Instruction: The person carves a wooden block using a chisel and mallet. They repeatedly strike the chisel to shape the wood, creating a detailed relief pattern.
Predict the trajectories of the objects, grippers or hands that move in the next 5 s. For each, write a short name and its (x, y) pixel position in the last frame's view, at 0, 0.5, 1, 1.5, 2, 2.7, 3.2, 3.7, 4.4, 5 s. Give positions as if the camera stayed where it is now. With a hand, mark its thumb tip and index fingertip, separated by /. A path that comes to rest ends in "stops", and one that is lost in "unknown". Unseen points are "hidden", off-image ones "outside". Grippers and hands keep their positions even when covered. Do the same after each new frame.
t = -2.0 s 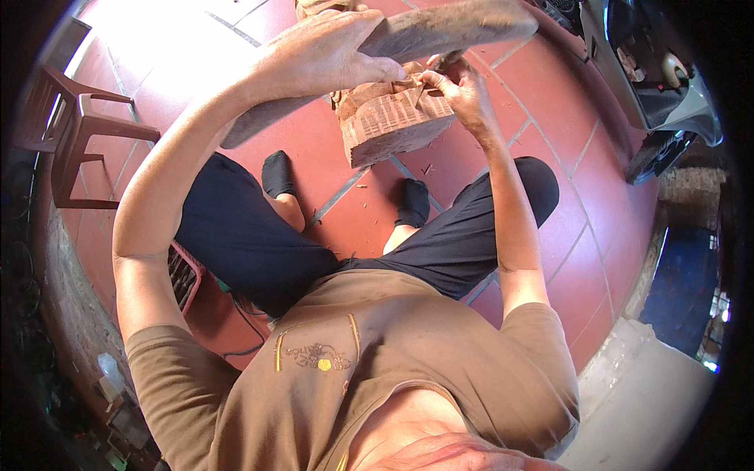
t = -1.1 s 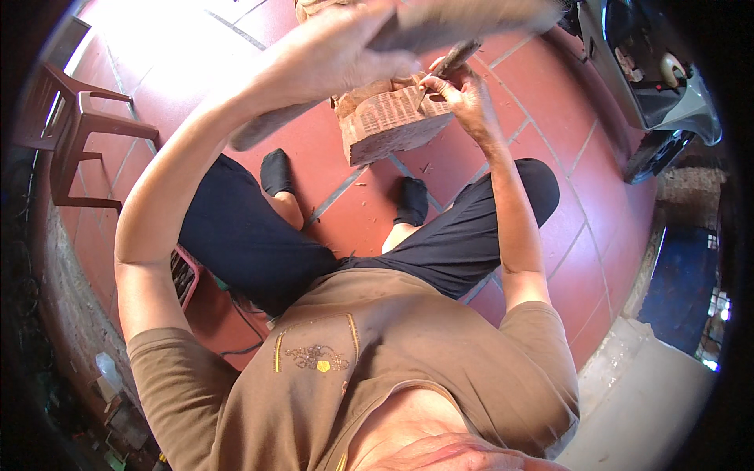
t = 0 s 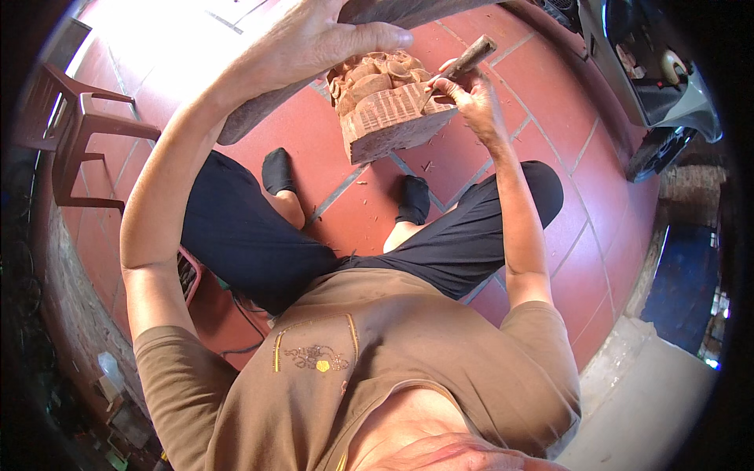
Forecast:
long wooden club mallet: (344, 21) (351, 17) (365, 28) (317, 33) (289, 55) (319, 40) (366, 72) (359, 70) (335, 34) (365, 40)
wooden-handled chisel: (455, 69) (453, 71) (443, 71) (458, 67) (437, 73) (438, 74) (436, 83) (437, 81) (433, 69) (427, 71)
left hand: (414, 39)/(386, 11) (424, 37)/outside (416, 66)/(388, 18) (389, 31)/(366, 7) (372, 12)/(351, 6) (404, 32)/outside (390, 97)/(373, 41) (384, 97)/(358, 47) (405, 48)/outside (391, 82)/(361, 23)
right hand: (437, 79)/(439, 70) (436, 83)/(437, 74) (428, 85)/(431, 76) (437, 78)/(438, 68) (420, 88)/(421, 73) (418, 91)/(423, 75) (414, 92)/(418, 73) (418, 88)/(422, 74) (416, 85)/(420, 70) (412, 84)/(418, 66)

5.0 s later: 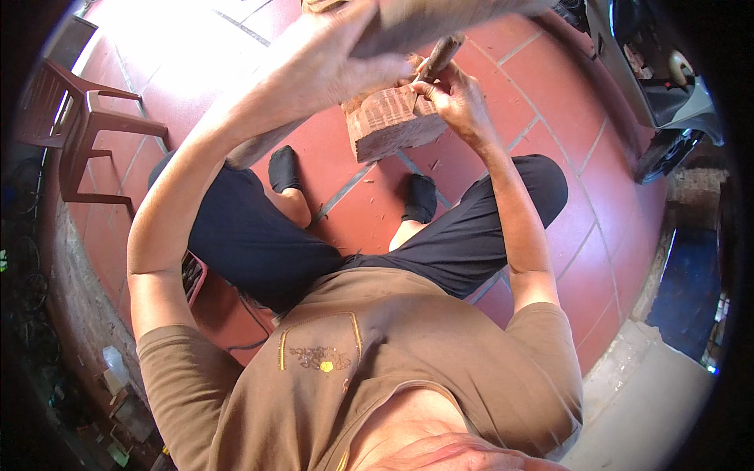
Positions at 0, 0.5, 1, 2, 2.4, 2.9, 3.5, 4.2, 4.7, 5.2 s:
long wooden club mallet: (368, 38) (345, 46) (357, 49) (280, 115) (282, 120) (286, 117) (287, 106) (290, 55) (297, 63) (304, 64)
wooden-handled chisel: (432, 68) (439, 64) (429, 65) (426, 60) (449, 59) (425, 59) (414, 63) (400, 64) (411, 59) (417, 64)
left hand: (394, 79)/(364, 21) (382, 69)/(356, 29) (398, 65)/(355, 41) (293, 126)/(301, 110) (296, 132)/(296, 137) (302, 135)/(298, 140) (304, 133)/(300, 125) (314, 84)/(290, 63) (324, 84)/(300, 71) (334, 92)/(311, 63)
right hand: (417, 82)/(423, 64) (422, 75)/(425, 63) (415, 76)/(420, 62) (412, 79)/(416, 63) (428, 74)/(431, 59) (410, 76)/(412, 57) (400, 84)/(403, 53) (392, 82)/(394, 46) (400, 74)/(403, 43) (403, 83)/(407, 56)

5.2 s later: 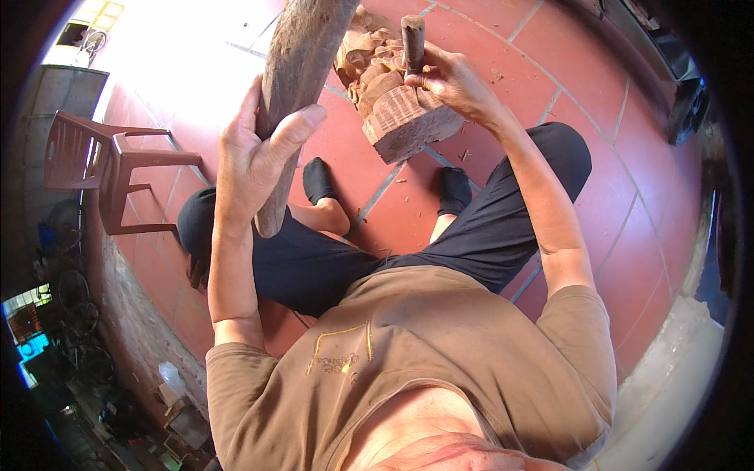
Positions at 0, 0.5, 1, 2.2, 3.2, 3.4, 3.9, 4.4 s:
long wooden club mallet: (290, 89) (306, 95) (316, 94) (300, 96) (296, 88) (329, 103) (306, 95) (341, 107)
wooden-handled chisel: (413, 59) (407, 65) (406, 66) (419, 66) (410, 71) (422, 66) (428, 64) (425, 72)
left hand: (320, 109)/(299, 85) (326, 110)/(301, 89) (337, 106)/(305, 88) (335, 111)/(304, 87) (339, 106)/(302, 82) (352, 128)/(313, 109) (336, 111)/(304, 99) (361, 126)/(318, 96)
right hand: (404, 81)/(402, 53) (401, 84)/(393, 50) (404, 81)/(396, 50) (409, 88)/(404, 51) (406, 91)/(398, 59) (414, 84)/(409, 51) (420, 82)/(415, 66) (419, 87)/(412, 67)

